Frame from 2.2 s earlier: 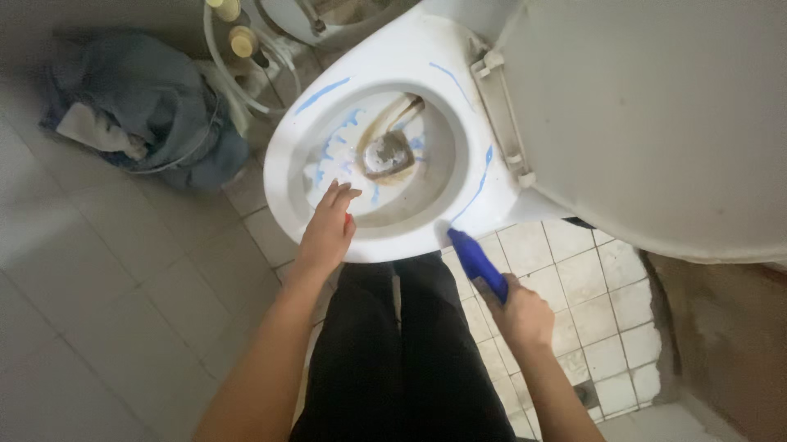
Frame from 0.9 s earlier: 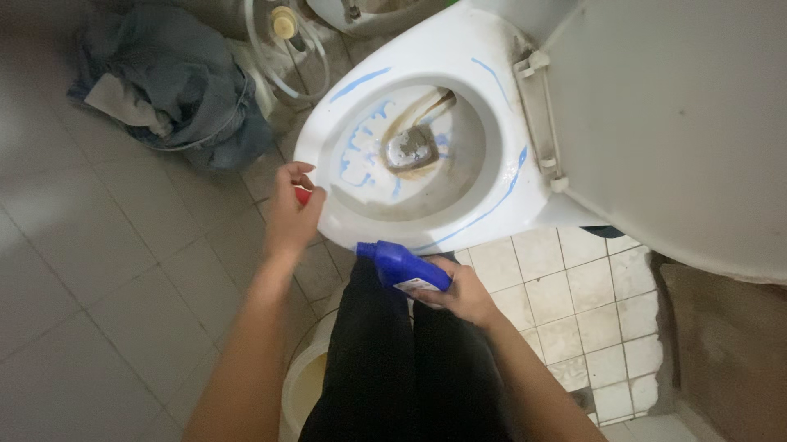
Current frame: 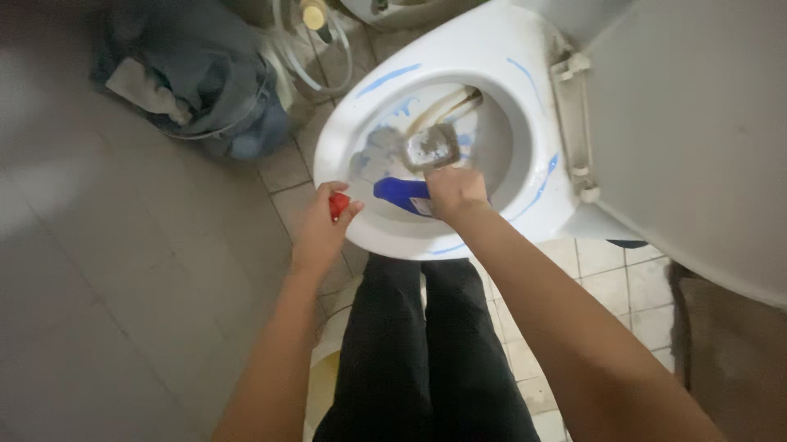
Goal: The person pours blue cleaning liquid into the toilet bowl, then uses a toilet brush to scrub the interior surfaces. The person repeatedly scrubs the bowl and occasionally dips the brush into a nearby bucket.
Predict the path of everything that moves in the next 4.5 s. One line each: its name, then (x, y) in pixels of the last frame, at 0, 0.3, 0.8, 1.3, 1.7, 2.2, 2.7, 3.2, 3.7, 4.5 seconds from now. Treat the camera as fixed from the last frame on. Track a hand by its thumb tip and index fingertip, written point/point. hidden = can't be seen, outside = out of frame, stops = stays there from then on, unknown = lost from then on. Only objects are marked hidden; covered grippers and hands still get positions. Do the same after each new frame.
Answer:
blue toilet cleaner bottle: (421, 198) (423, 192) (435, 210) (475, 203) (473, 211) (460, 200) (475, 221) (553, 298) hidden hidden
red bottle cap: (339, 205) (344, 203) (345, 203) (355, 207) (371, 202) (367, 179) (399, 186) (462, 258) hidden hidden
left hand: (360, 202)/(343, 186) (361, 203)/(348, 189) (362, 204)/(352, 187) (369, 209)/(360, 192) (390, 213)/(374, 185) (368, 171)/(367, 166) (403, 190)/(402, 180) (556, 273)/(529, 202) unknown
right hand: (439, 203)/(435, 189) (430, 184)/(426, 174) (429, 210)/(429, 209) (457, 209)/(457, 206) (477, 218)/(479, 203) (471, 221)/(475, 192) (472, 249)/(494, 224) (538, 351)/(594, 289) unknown

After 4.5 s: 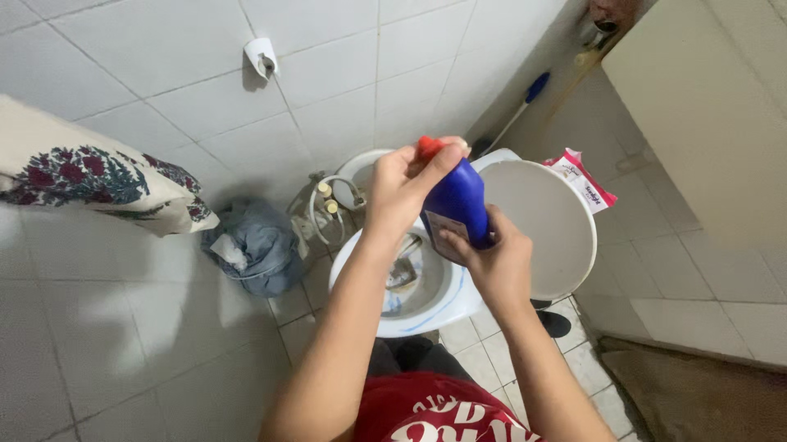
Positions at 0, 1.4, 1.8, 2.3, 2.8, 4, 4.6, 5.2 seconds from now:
blue toilet cleaner bottle: (456, 210) (493, 211) (610, 217) (646, 237) (530, 173) (376, 156) (359, 183) (349, 207)
red bottle cap: (430, 149) (508, 162) (613, 153) (611, 159) (475, 159) (364, 178) (350, 200) (342, 223)
left hand: (451, 151)/(456, 147) (466, 141)/(457, 125) (414, 147)/(498, 135) (411, 215)/(479, 190) (371, 175)/(417, 166) (373, 182)/(363, 170) (345, 204)/(345, 202) (339, 226)/(338, 223)
right hand: (446, 234)/(472, 207) (478, 230)/(494, 213) (554, 228)/(572, 207) (567, 237)/(578, 217) (489, 197)/(500, 168) (424, 185)/(417, 183) (412, 228)/(384, 215) (394, 219)/(377, 219)

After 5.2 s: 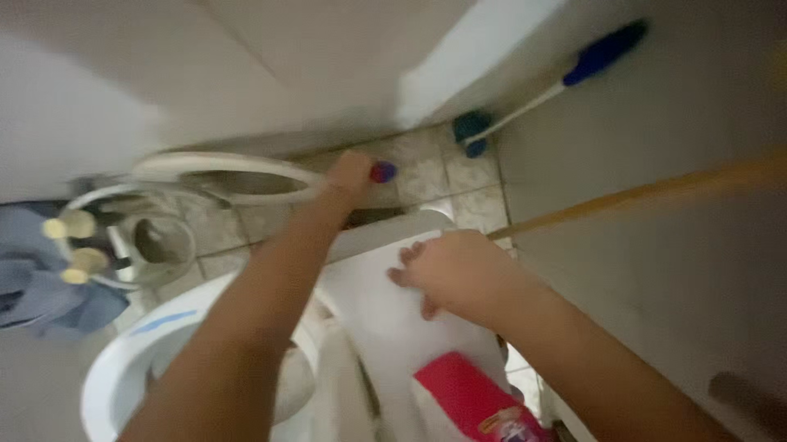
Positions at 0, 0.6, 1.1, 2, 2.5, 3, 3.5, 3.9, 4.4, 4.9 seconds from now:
blue toilet cleaner bottle: (382, 172) (374, 182) (353, 214) (377, 206) (424, 297) outside stops
red bottle cap: (375, 172) (362, 188) hidden hidden hidden hidden hidden hidden hidden hidden
blue and white toilet brush: (541, 98) (541, 98) (541, 98) (541, 98) (541, 98) (550, 117) (591, 152) (687, 235) hidden hidden
left hand: (367, 179)/(368, 170) (356, 196)/(348, 187) (339, 204)/(336, 202) (370, 209)/(371, 201) (484, 157)/(501, 143) (569, 118)/(609, 97) (562, 110)/(580, 90) (528, 163)/(534, 147) (583, 249)/(572, 231) unknown
right hand: (438, 310)/(404, 279) (411, 291)/(403, 279) (418, 307)/(372, 297) (426, 321)/(384, 292) (505, 376)/(441, 270) (481, 376)/(435, 277) (495, 383)/(442, 277) (537, 393)/(494, 278) outside/(752, 384) unknown

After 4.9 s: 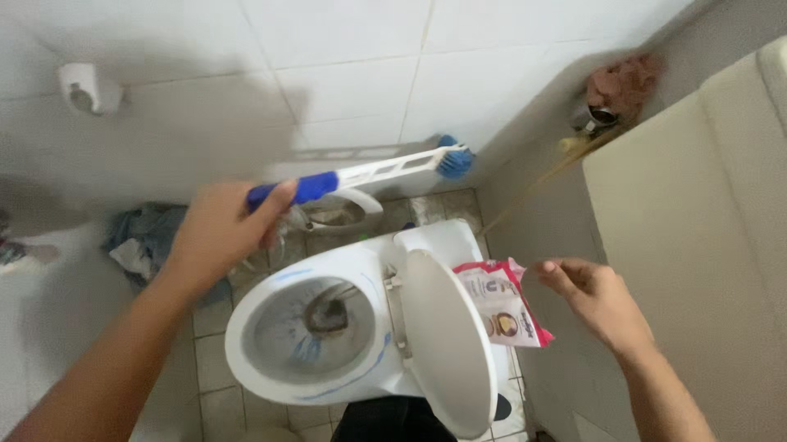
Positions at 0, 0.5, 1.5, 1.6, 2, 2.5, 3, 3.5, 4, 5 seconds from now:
blue and white toilet brush: (363, 174) outside outside outside outside outside (253, 354) (176, 281) (155, 249) (170, 257)
left hand: (293, 190)/(274, 229) (177, 413)/outside outside outside outside/(182, 435) (191, 401)/(200, 367) (188, 337)/(197, 314) (156, 279)/(164, 259) (145, 252)/(161, 231) (147, 255)/(162, 235)
right hand: (545, 267)/(548, 276) (422, 384)/(418, 370) outside/(379, 441) outside outside outside (374, 395)/(397, 386) (320, 332)/(346, 329) (283, 326)/(310, 329) (292, 323)/(319, 308)

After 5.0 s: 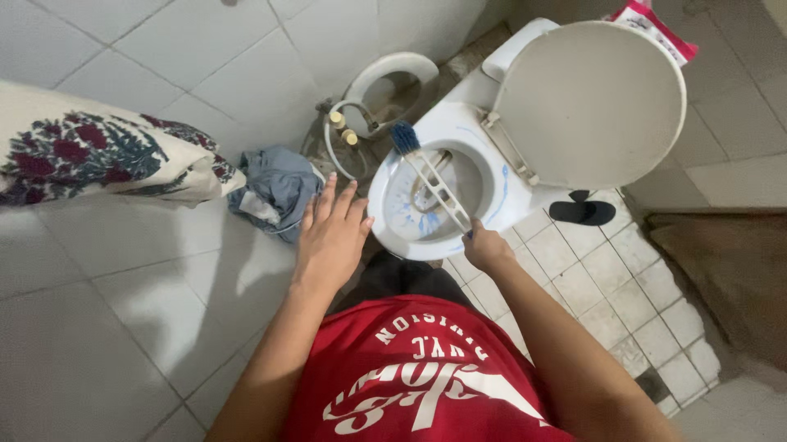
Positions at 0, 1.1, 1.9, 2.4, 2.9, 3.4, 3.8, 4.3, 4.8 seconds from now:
blue and white toilet brush: (443, 196) (466, 198) (450, 221) (467, 195) (464, 197) (444, 218) (469, 199) (474, 189) (465, 197)
left hand: (371, 222)/(364, 201) (366, 228)/(357, 208) (367, 229)/(361, 210) (367, 232)/(360, 214) stops
right hand: (464, 237)/(474, 216) (496, 242)/(503, 223) (486, 262)/(489, 239) (498, 238)/(504, 218) (490, 241)/(498, 222) (487, 257)/(488, 235) (499, 241)/(505, 221) (496, 230)/(503, 219) (497, 242)/(503, 224)

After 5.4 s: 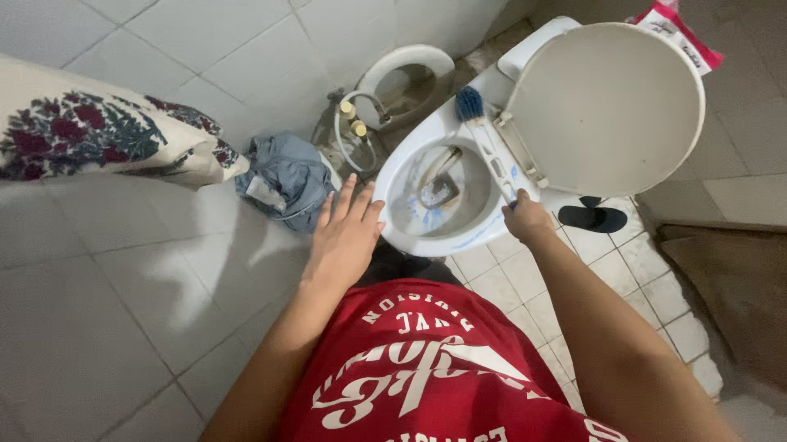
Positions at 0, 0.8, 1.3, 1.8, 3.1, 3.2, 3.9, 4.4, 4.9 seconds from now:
blue and white toilet brush: (497, 163) (509, 202) (507, 183) (508, 219) (502, 183) (493, 191) (501, 202) (497, 192) (447, 233)
right hand: (505, 210)/(520, 194) (524, 252)/(538, 234) (519, 230)/(534, 215) (519, 276)/(535, 258) (506, 232)/(519, 228) (500, 237)/(514, 230) (507, 249)/(521, 239) (501, 231)/(512, 225) (478, 269)/(486, 256)

